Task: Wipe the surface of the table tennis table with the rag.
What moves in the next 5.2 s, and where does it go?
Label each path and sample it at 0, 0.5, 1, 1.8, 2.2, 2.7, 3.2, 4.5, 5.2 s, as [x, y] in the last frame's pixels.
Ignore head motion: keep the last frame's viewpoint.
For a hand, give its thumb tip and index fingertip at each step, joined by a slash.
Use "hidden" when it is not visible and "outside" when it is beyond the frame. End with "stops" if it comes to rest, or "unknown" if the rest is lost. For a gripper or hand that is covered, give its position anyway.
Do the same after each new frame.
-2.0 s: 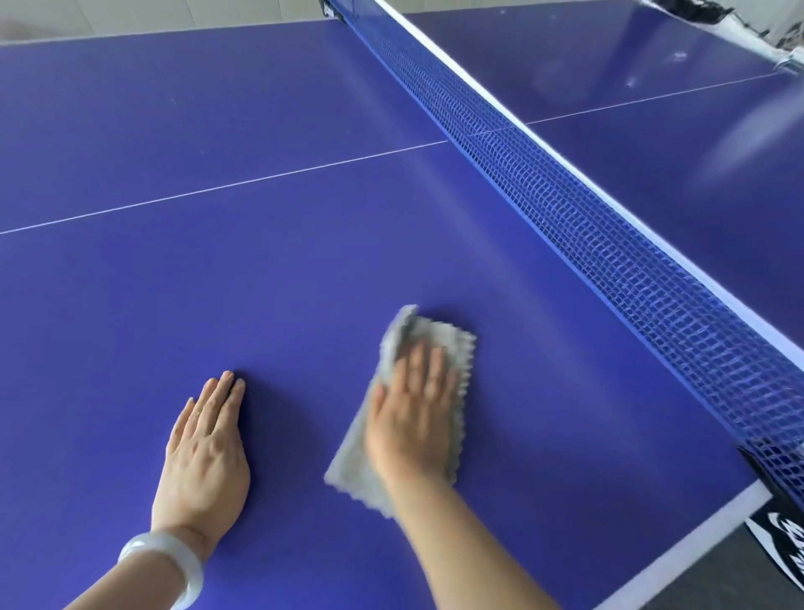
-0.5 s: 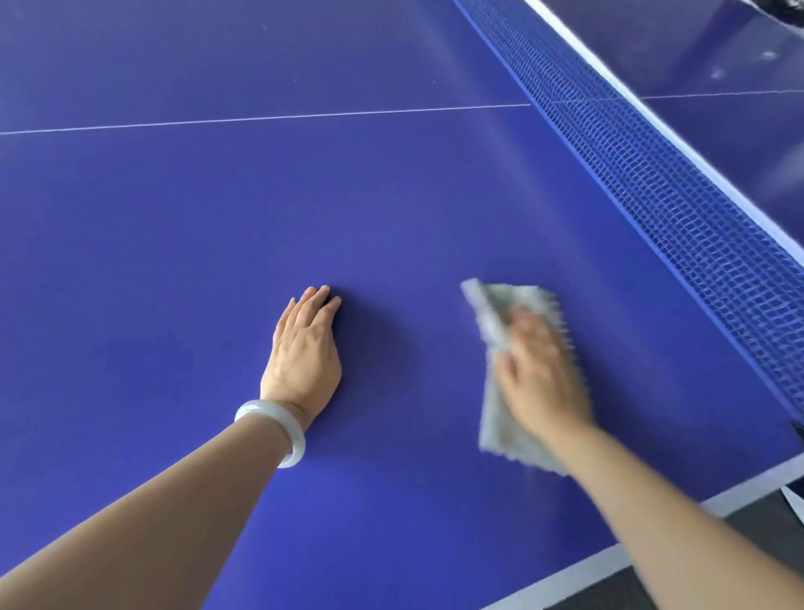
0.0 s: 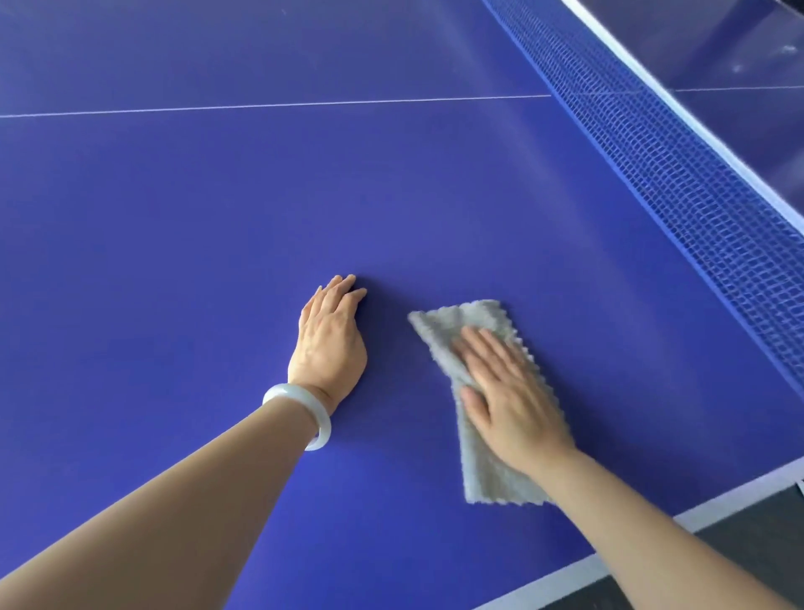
gray rag with scalloped edges: [496, 402] [567, 364] [476, 430] [531, 531] [542, 509] [760, 435] [713, 370] outside hidden
left hand: [335, 322]/[354, 286] [355, 355]/[356, 325] [379, 439]/[369, 389] [380, 438]/[365, 399] [358, 454]/[357, 412] [552, 415]/[532, 367] [549, 416]/[530, 366] outside unknown
right hand: [465, 383]/[462, 342] [549, 333]/[567, 311] [452, 408]/[459, 366] [499, 524]/[481, 463] [513, 489]/[520, 431] [748, 403]/[763, 377] [708, 336]/[721, 321] outside unknown

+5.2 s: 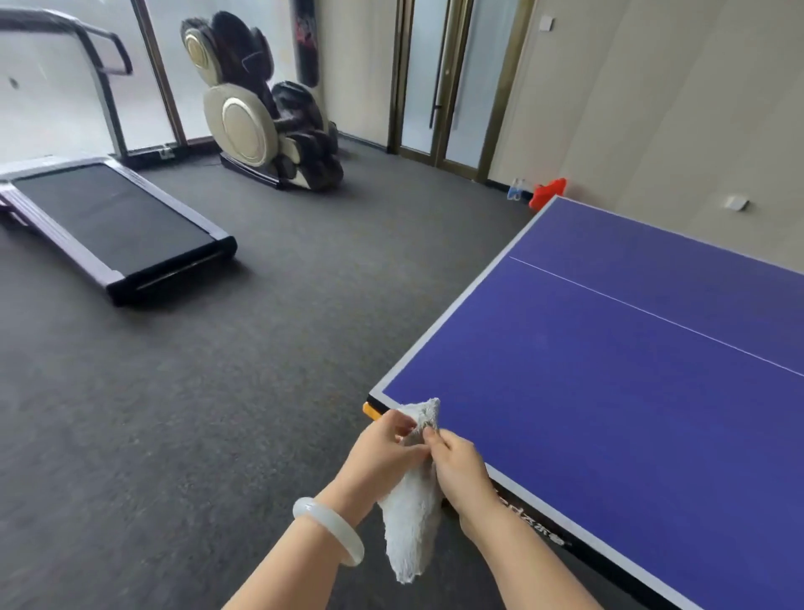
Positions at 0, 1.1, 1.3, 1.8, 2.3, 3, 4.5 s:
gray rag with scalloped edges: [412, 491] [382, 238] [407, 222] [475, 202] [516, 203] [548, 244] [542, 261]
left hand: [434, 443]/[419, 425] [375, 226]/[378, 227] [402, 209]/[400, 213] [466, 191]/[466, 194] [513, 197]/[527, 192] [551, 232]/[562, 237] [571, 253]/[583, 259]
right hand: [427, 428]/[408, 443] [401, 235]/[399, 236] [425, 222]/[424, 222] [490, 204]/[491, 204] [522, 207]/[526, 202] [549, 248]/[564, 255] [551, 260]/[561, 273]

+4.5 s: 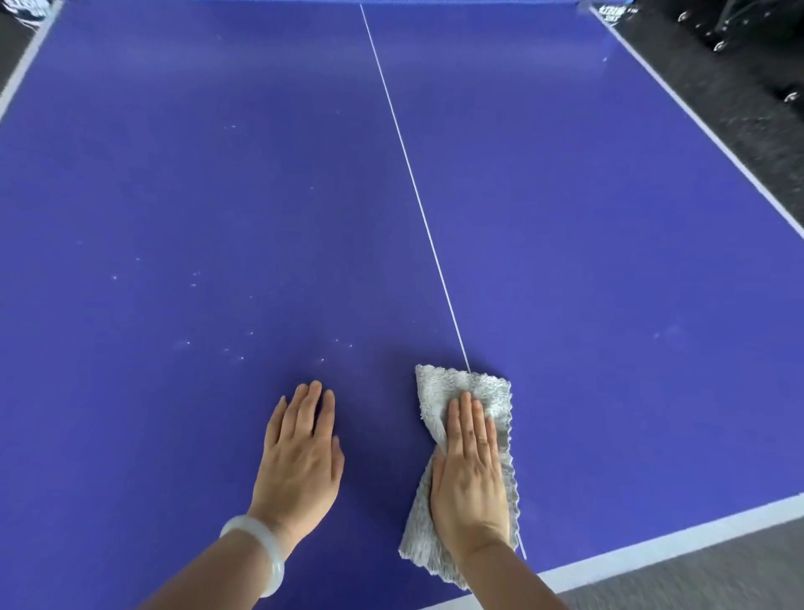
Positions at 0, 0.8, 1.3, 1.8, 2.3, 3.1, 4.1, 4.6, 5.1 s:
gray rag with scalloped edges: [462, 472] [716, 366] [614, 367] [501, 437] [347, 512] [399, 528] outside [127, 598] [191, 536]
left hand: [328, 436]/[322, 402] [473, 389]/[465, 358] [475, 391]/[465, 360] [295, 457]/[290, 422] [222, 475]/[219, 429] [124, 534]/[131, 477] outside/[2, 525] outside/[6, 522] outside/[5, 525]
right hand: [451, 449]/[460, 405] [737, 340]/[759, 328] [600, 337]/[612, 306] [488, 406]/[506, 369] [330, 485]/[335, 433] [376, 504]/[389, 451] [127, 600]/[141, 525] [94, 585]/[94, 519] [183, 519]/[193, 452]

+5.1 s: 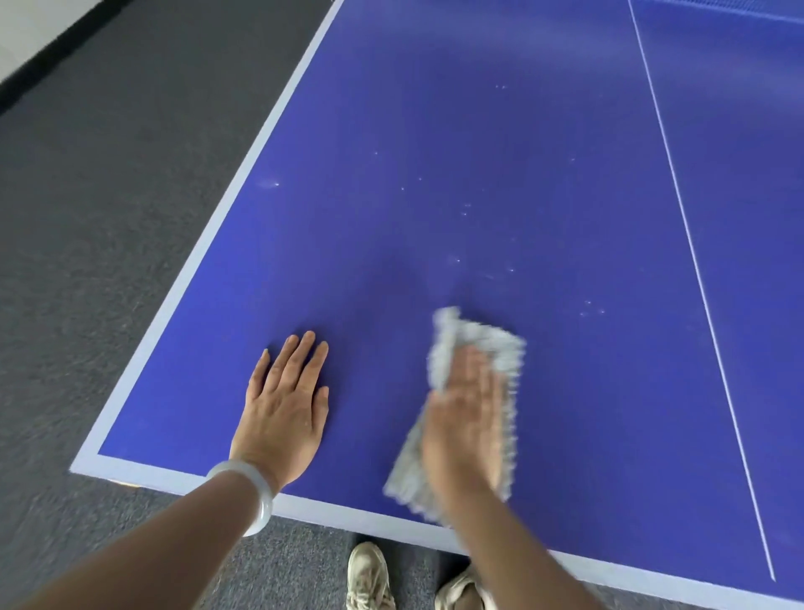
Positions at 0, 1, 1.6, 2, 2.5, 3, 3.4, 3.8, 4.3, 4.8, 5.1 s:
gray rag with scalloped edges: [462, 415] [611, 431] [600, 307] [642, 312] [624, 338] [609, 383] [552, 300] [607, 268] [607, 279] [587, 377] [516, 369]
left hand: [319, 386]/[317, 349] [431, 344]/[421, 322] [471, 329]/[456, 301] [468, 328]/[455, 300] [469, 328]/[456, 300] [468, 329]/[456, 301] [472, 326]/[458, 299] [473, 327]/[459, 300] [471, 327]/[459, 299] [471, 329]/[457, 302] [462, 325]/[464, 292]
right hand: [458, 399]/[476, 348] [589, 401]/[586, 364] [584, 279]/[593, 248] [621, 286]/[626, 256] [593, 323]/[576, 291] [574, 384]/[543, 347] [537, 281]/[539, 246] [587, 248]/[604, 221] [586, 259]/[591, 229] [558, 355]/[552, 320] [493, 343]/[512, 303]

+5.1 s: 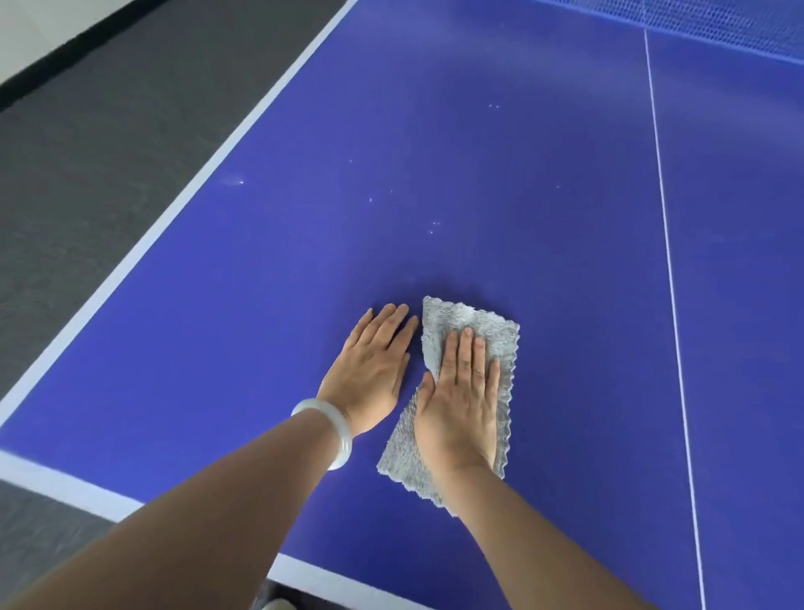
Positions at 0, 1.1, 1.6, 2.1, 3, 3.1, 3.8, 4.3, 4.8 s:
gray rag with scalloped edges: [455, 402] [443, 426] [169, 457] [137, 463] [101, 430] [95, 433] [91, 455] [165, 427] [226, 308]
left hand: [403, 349]/[412, 313] [187, 387]/[193, 342] [99, 386]/[105, 350] [174, 467]/[178, 410] [105, 442]/[102, 421] [107, 412]/[83, 381] [86, 427]/[48, 415] [183, 409]/[145, 371] [237, 282]/[234, 243]
right hand: [434, 372]/[461, 331] [421, 391]/[446, 354] [232, 377]/[236, 342] [279, 344]/[307, 307] [278, 348]/[308, 311] [278, 346]/[308, 309] [281, 350]/[308, 313] [278, 348]/[309, 311] [261, 338]/[304, 306]

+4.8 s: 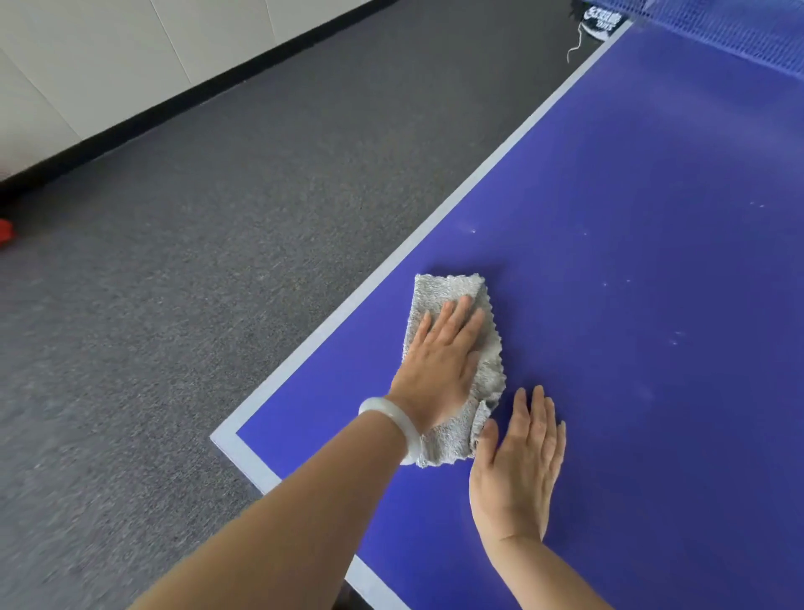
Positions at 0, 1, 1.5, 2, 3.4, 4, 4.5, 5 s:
gray rag with scalloped edges: [452, 369] [468, 315] [472, 241] [500, 268] [679, 443] [642, 433] [742, 389] outside
left hand: [472, 347]/[476, 304] [382, 331]/[370, 300] [386, 329]/[371, 292] [384, 332]/[369, 301] [574, 340]/[563, 304] [575, 350]/[558, 312] stops
right hand: [495, 422]/[526, 390] [433, 305]/[423, 276] [443, 224]/[441, 206] [490, 251]/[487, 222] [648, 419]/[637, 377] [614, 411]/[600, 365] [741, 371]/[768, 334] outside

